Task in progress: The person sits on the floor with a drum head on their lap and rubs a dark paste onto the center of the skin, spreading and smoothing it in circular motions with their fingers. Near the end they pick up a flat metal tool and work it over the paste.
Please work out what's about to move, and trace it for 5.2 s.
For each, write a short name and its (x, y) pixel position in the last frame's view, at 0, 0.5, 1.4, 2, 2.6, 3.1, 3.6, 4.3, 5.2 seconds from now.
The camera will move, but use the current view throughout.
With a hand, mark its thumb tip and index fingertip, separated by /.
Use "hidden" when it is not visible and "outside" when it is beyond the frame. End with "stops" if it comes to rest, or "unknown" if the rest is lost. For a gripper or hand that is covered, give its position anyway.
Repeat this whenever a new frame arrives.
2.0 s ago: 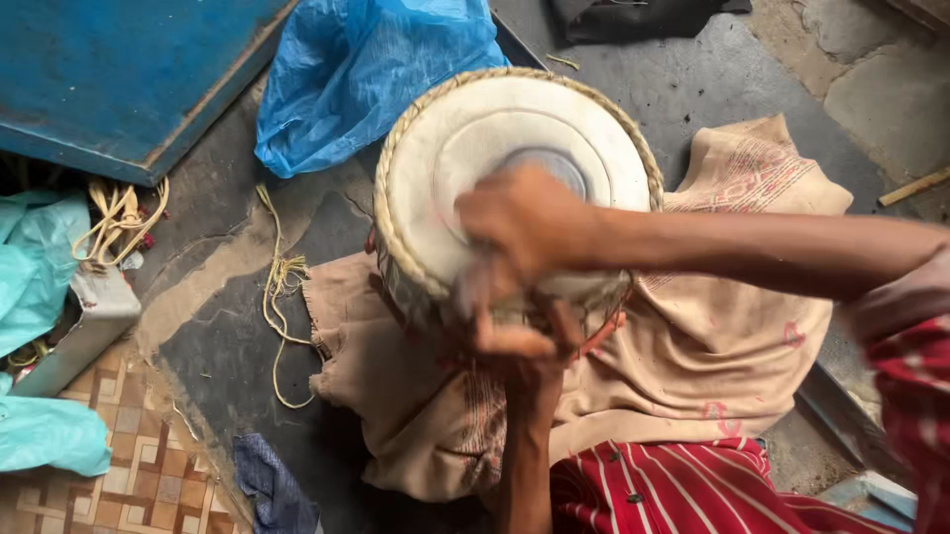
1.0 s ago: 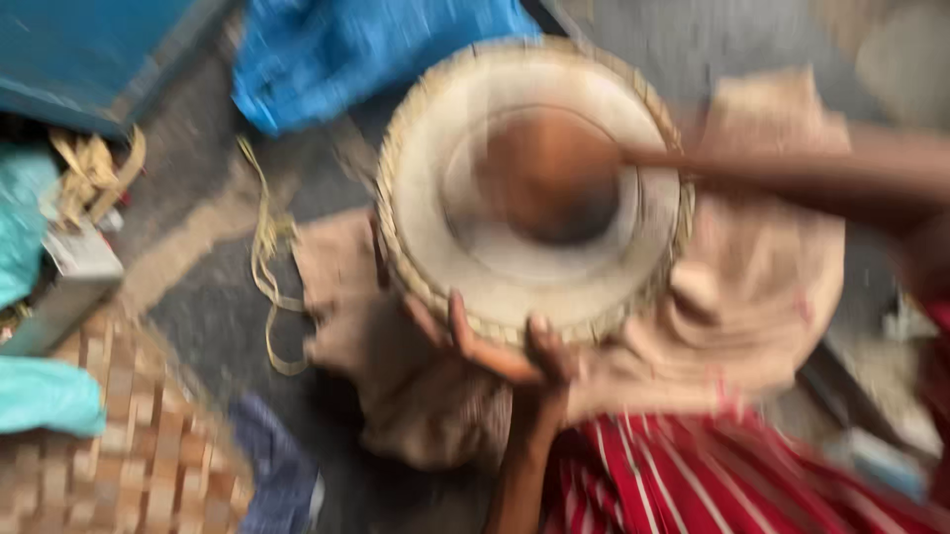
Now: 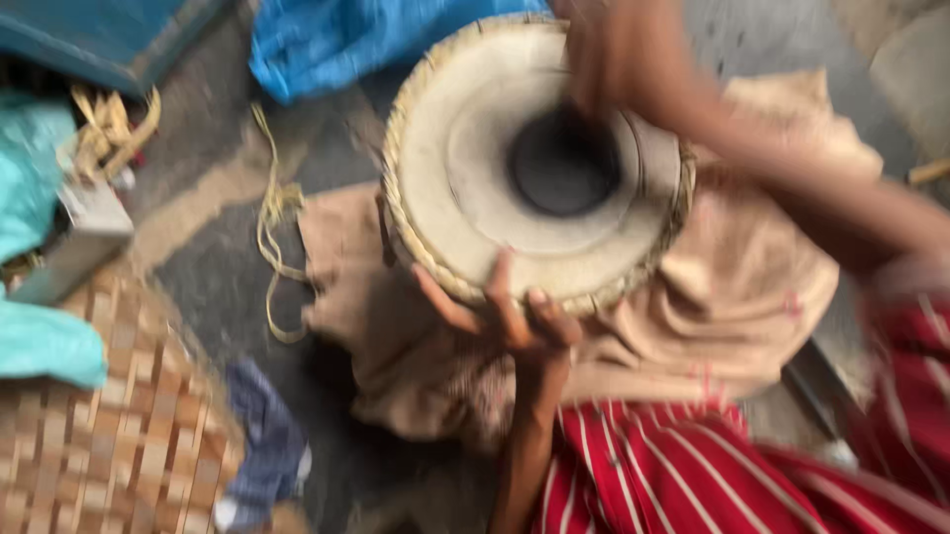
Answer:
tabla drum with braided rim: (537, 166) (542, 166) (541, 157) (541, 156) (532, 165) (518, 170) (504, 201) (504, 209) (510, 201)
smooth black polishing stone: (585, 116) (626, 83) (656, 71) (635, 87) (608, 113) (599, 103) (779, 308) (790, 294) (666, 248)
left hand: (531, 279)/(503, 240) (534, 280)/(517, 241) (528, 279)/(523, 239) (506, 270)/(506, 230) (478, 265)/(485, 226) (472, 305)/(479, 246) (507, 336)/(476, 312) (412, 314)/(403, 267) (443, 324)/(436, 290)
right hand: (555, 61)/(562, 41) (610, 59)/(617, 42) (642, 42)/(653, 30) (625, 47)/(640, 35) (612, 51)/(631, 36) (608, 90)/(628, 67) (838, 254)/(826, 234) (899, 237)/(844, 231) (671, 237)/(652, 202)

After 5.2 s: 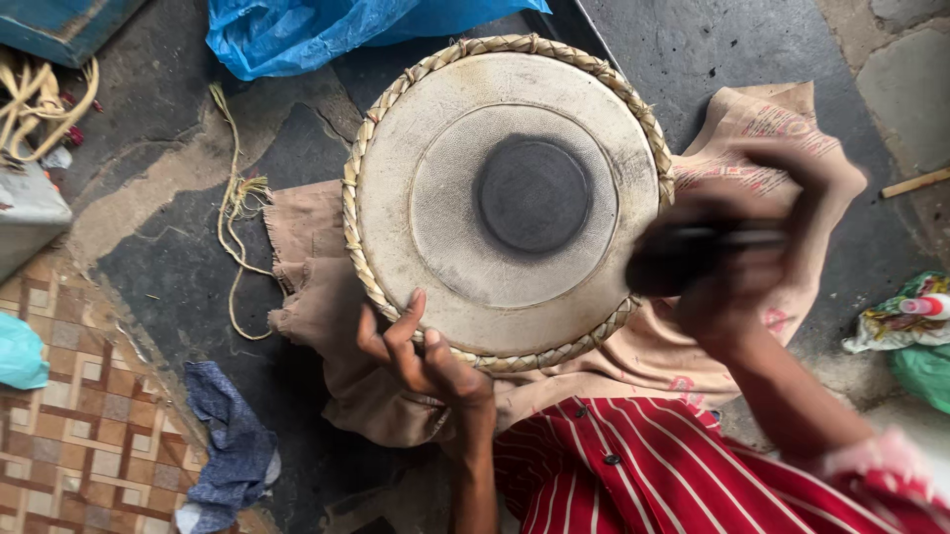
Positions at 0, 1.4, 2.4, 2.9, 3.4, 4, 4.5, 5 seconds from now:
tabla drum with braided rim: (508, 202) (515, 215) (525, 177) (522, 177) (520, 189) (543, 190) (576, 168) (585, 174)
smooth black polishing stone: (675, 260) (722, 96) (658, 317) (656, 290) (618, 245) (548, 162) (573, 148) (596, 134)
left hand: (435, 335)/(426, 296) (464, 325)/(413, 287) (449, 310)/(442, 261) (474, 289)/(459, 229) (483, 226)/(497, 190) (467, 276)/(413, 220) (533, 279)/(479, 240) (552, 281)/(480, 250)
right hand: (685, 251)/(659, 208) (791, 111)/(767, 74) (632, 282)/(644, 281) (638, 269)/(644, 263) (645, 282)/(647, 272) (536, 155)/(532, 85) unknown

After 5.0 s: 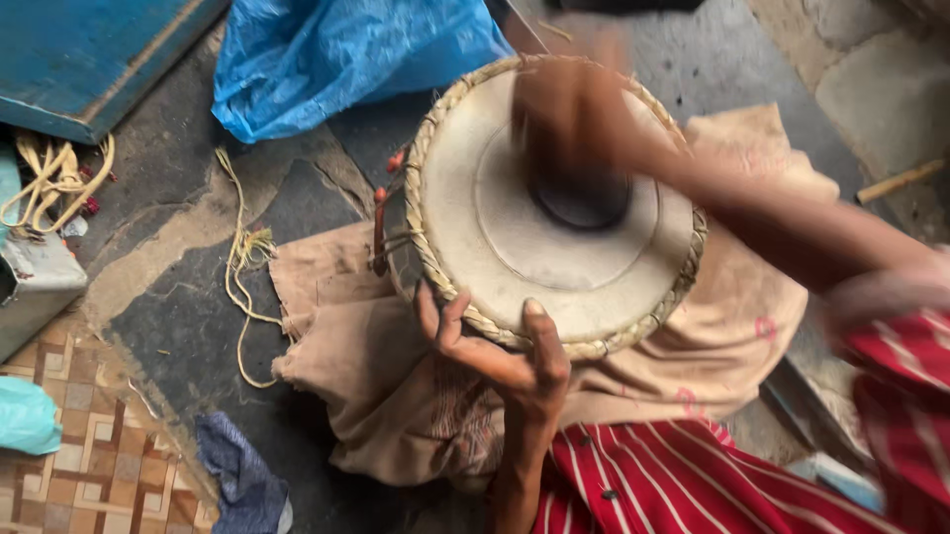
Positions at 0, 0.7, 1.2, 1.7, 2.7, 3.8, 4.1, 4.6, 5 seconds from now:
tabla drum with braided rim: (554, 208) (552, 205) (545, 192) (543, 209) (539, 199) (535, 216) (532, 219) (542, 206) (529, 217)
smooth black polishing stone: (564, 171) (522, 237) (487, 291) (494, 300) (510, 321) (568, 92) (577, 99) (513, 263) (540, 96)
left hand: (534, 308)/(464, 285) (535, 295)/(467, 286) (529, 307)/(470, 301) (534, 309)/(480, 309) (525, 308)/(467, 306) (528, 298)/(466, 293) (525, 296)/(460, 290) (511, 297)/(446, 293) (492, 298)/(431, 296)

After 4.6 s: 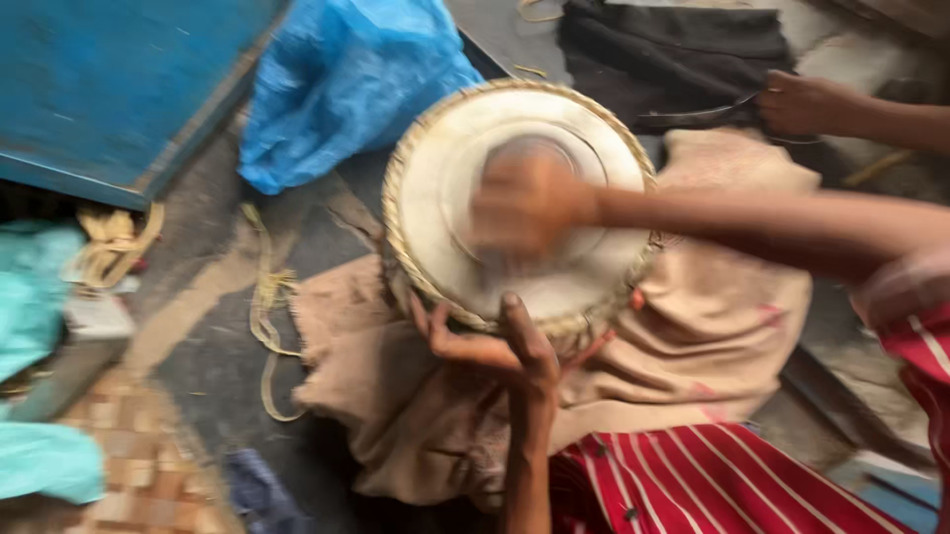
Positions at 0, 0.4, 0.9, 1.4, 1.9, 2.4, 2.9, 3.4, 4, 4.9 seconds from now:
tabla drum with braided rim: (522, 211) (513, 224) (507, 235) (497, 234) (494, 240) (493, 240) (491, 243) (475, 256) (472, 258) (487, 240)
smooth black polishing stone: (502, 267) (508, 114) hidden hidden hidden hidden hidden hidden hidden (634, 356)
left hand: (503, 300)/(440, 300) (486, 303)/(428, 307) (472, 318)/(402, 318) (454, 331)/(392, 313) (478, 294)/(477, 236) (460, 262)/(493, 209) (461, 271)/(475, 226) (479, 250)/(487, 198) (502, 240)/(498, 182) (411, 245)/(365, 200)
right hand: (471, 221)/(472, 185) (444, 154)/(451, 118) (465, 198)/(471, 166) unknown

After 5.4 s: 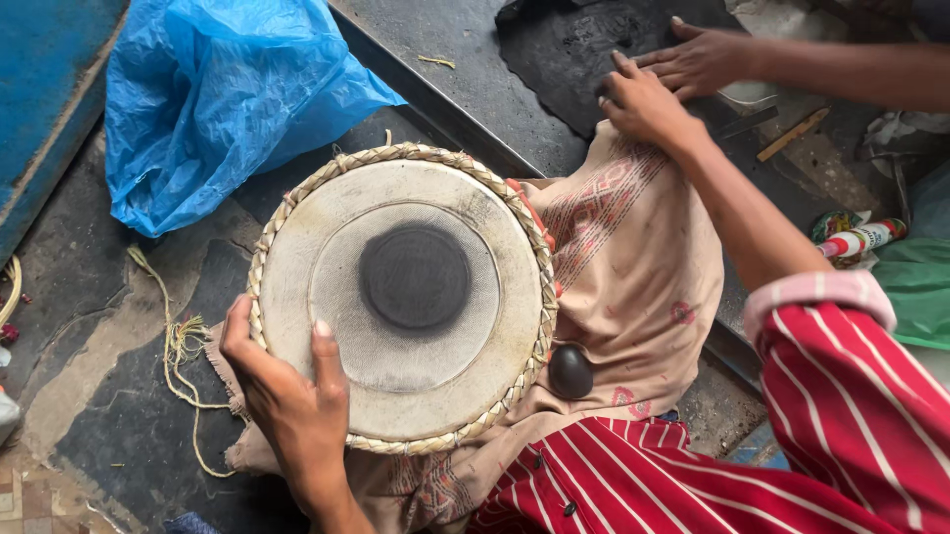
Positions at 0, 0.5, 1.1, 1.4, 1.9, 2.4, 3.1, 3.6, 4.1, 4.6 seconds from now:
tabla drum with braided rim: (402, 297) (405, 306) (407, 309) (405, 309) (406, 311) (404, 315) (398, 307) (421, 300) (420, 303) (393, 308)
left hand: (322, 328)/(244, 302) (323, 332)/(248, 305) (328, 337)/(247, 311) (325, 337)/(247, 313) (325, 338)/(248, 314) (323, 342)/(247, 317) (329, 338)/(272, 320) (358, 374)/(319, 368) (313, 321)/(233, 300) (314, 281)/(272, 214)
right hand: (583, 108)/(590, 84) (579, 46)/(590, 68) (567, 49)/(607, 79) (560, 72)/(608, 83) (574, 49)/(602, 64) (559, 56)/(602, 71) (641, 10)/outside (634, 32)/outside (587, 194)/(569, 177) (482, 354)/(458, 343)

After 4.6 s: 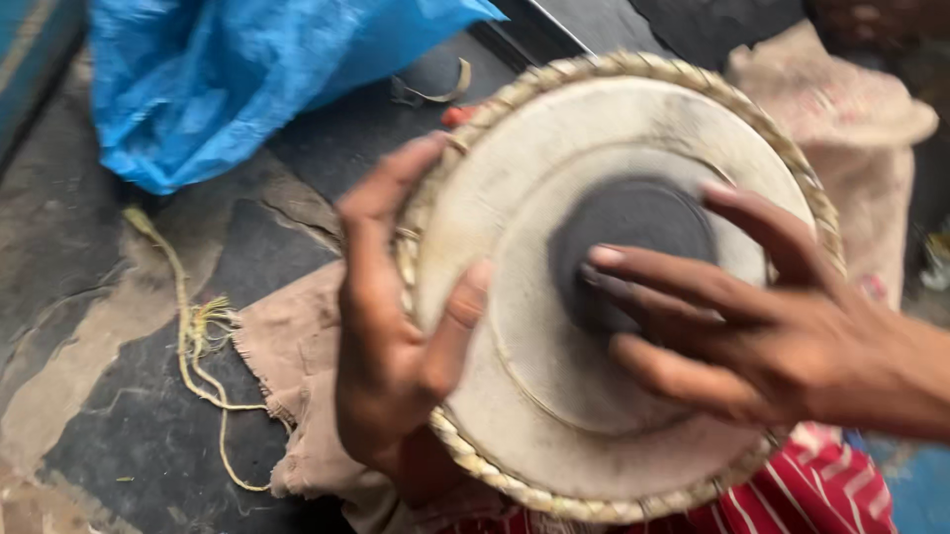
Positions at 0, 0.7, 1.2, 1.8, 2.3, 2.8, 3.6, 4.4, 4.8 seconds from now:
left hand: (479, 244)/(414, 133) (472, 266)/(400, 171) (470, 266)/(394, 171) (456, 271)/(372, 178) (478, 271)/(388, 182) (484, 275)/(386, 180) (490, 277)/(402, 190) (485, 257)/(417, 169) (484, 251)/(414, 168)
right hand: (674, 352)/(640, 338) (686, 327)/(669, 335) (683, 309)/(656, 292) (708, 276)/(695, 269) (753, 296)/(722, 279) (746, 263)/(709, 235) (720, 276)/(693, 248) (716, 328)/(667, 286) (701, 311)/(675, 284)

